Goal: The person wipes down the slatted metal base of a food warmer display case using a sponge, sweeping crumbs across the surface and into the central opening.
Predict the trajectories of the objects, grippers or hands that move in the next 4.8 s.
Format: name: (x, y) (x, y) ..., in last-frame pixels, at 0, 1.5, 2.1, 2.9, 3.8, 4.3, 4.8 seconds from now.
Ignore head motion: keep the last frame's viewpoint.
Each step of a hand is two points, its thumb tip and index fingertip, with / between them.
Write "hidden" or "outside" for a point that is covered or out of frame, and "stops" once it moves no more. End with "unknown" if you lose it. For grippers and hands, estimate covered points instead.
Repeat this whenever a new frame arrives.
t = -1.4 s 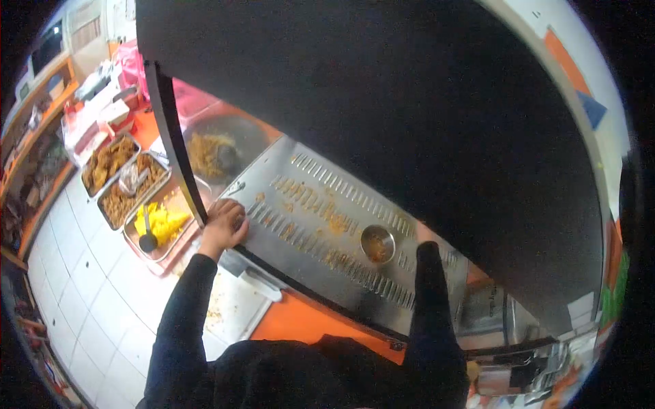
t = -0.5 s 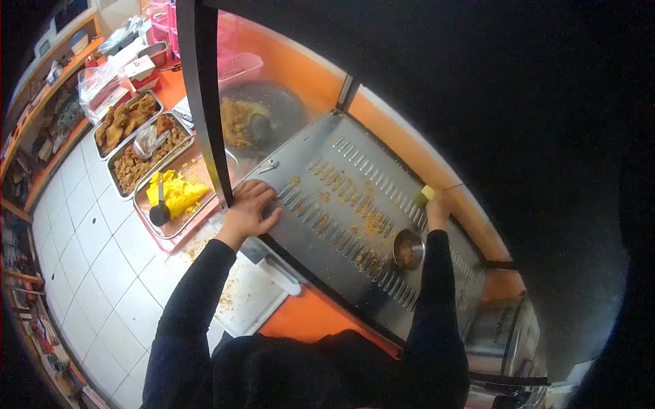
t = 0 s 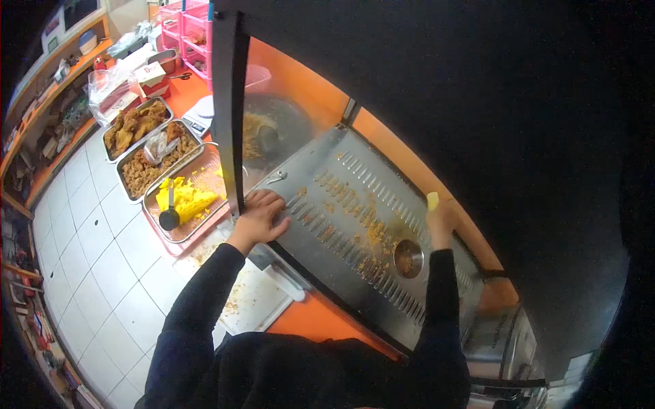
yellow sponge: (433, 201) (398, 227) (358, 195) (407, 248) (396, 214) (386, 243) (387, 246)
right hand: (435, 210)/(439, 208) (404, 226)/(398, 223) (367, 195)/(360, 188) (407, 250)/(416, 241) (398, 216)/(411, 204) (396, 238)/(394, 234) (395, 243)/(397, 240)

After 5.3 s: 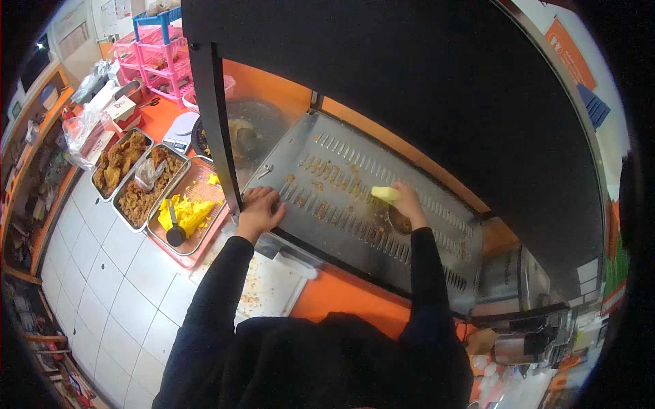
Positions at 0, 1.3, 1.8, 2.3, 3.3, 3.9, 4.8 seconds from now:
yellow sponge: (385, 193) (427, 224) (451, 247) (469, 242) (467, 259) (450, 223) (342, 173)
left hand: (282, 206)/(275, 201) (284, 204)/(278, 202) (285, 204)/(281, 204) (284, 204)/(279, 204) (286, 205)/(280, 204) (284, 205)/(279, 203) (284, 207)/(277, 183)
right hand: (390, 196)/(394, 190) (429, 226)/(440, 217) (445, 253)/(457, 246) (475, 246)/(477, 239) (463, 264)/(470, 259) (443, 230)/(454, 225) (341, 174)/(354, 160)

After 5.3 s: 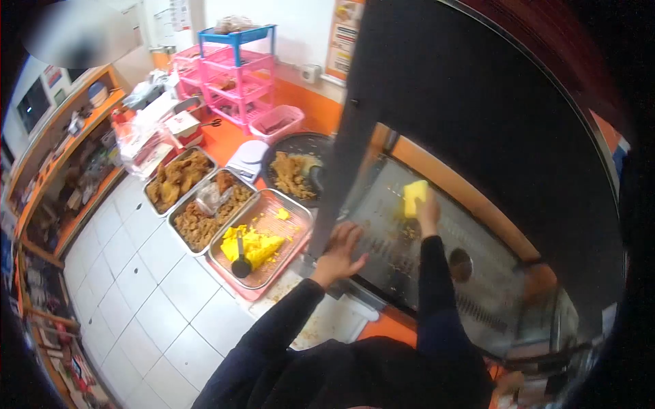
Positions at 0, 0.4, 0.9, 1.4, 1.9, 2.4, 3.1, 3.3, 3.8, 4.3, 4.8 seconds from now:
yellow sponge: (414, 198) (374, 195) (413, 168) (391, 178) (439, 214) (449, 198) (445, 191) (444, 200) (463, 251) (470, 258) (391, 200)
left hand: (365, 258)/(361, 230) (365, 256)/(360, 229) (365, 256)/(361, 232) (364, 253)/(359, 232) (363, 252)/(359, 233) (363, 251)/(358, 238) (360, 252)/(355, 242) stops
right hand: (414, 199)/(426, 188) (373, 180)/(376, 162) (413, 170)/(420, 157) (390, 160)/(393, 152) (441, 199)/(445, 196) (460, 199)/(457, 189) (451, 193)/(452, 189) (450, 195)/(450, 193) (468, 251)/(465, 245) (476, 261)/(474, 254) (403, 198)/(394, 191)

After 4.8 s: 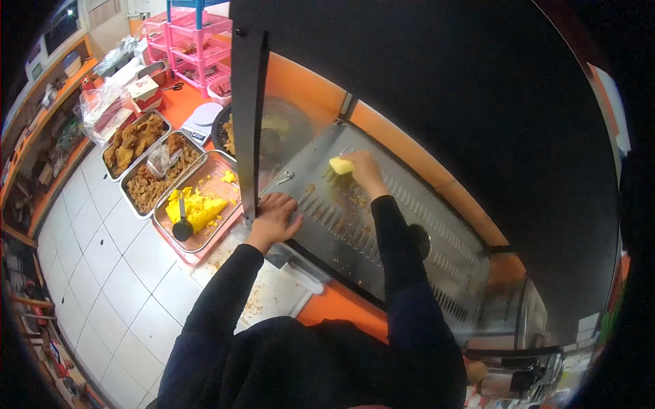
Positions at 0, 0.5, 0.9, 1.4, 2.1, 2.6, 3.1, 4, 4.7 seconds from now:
yellow sponge: (341, 166) (403, 222) (353, 220) (336, 245) (413, 251) (432, 242) (496, 252) (467, 238) (439, 273)
right hand: (355, 164)/(345, 156) (410, 220)/(404, 218) (357, 220)/(367, 200) (337, 247)/(351, 223) (413, 253)/(424, 239) (434, 243)/(446, 235) (495, 255)/(505, 249) (464, 241)/(471, 233) (437, 270)/(445, 267)

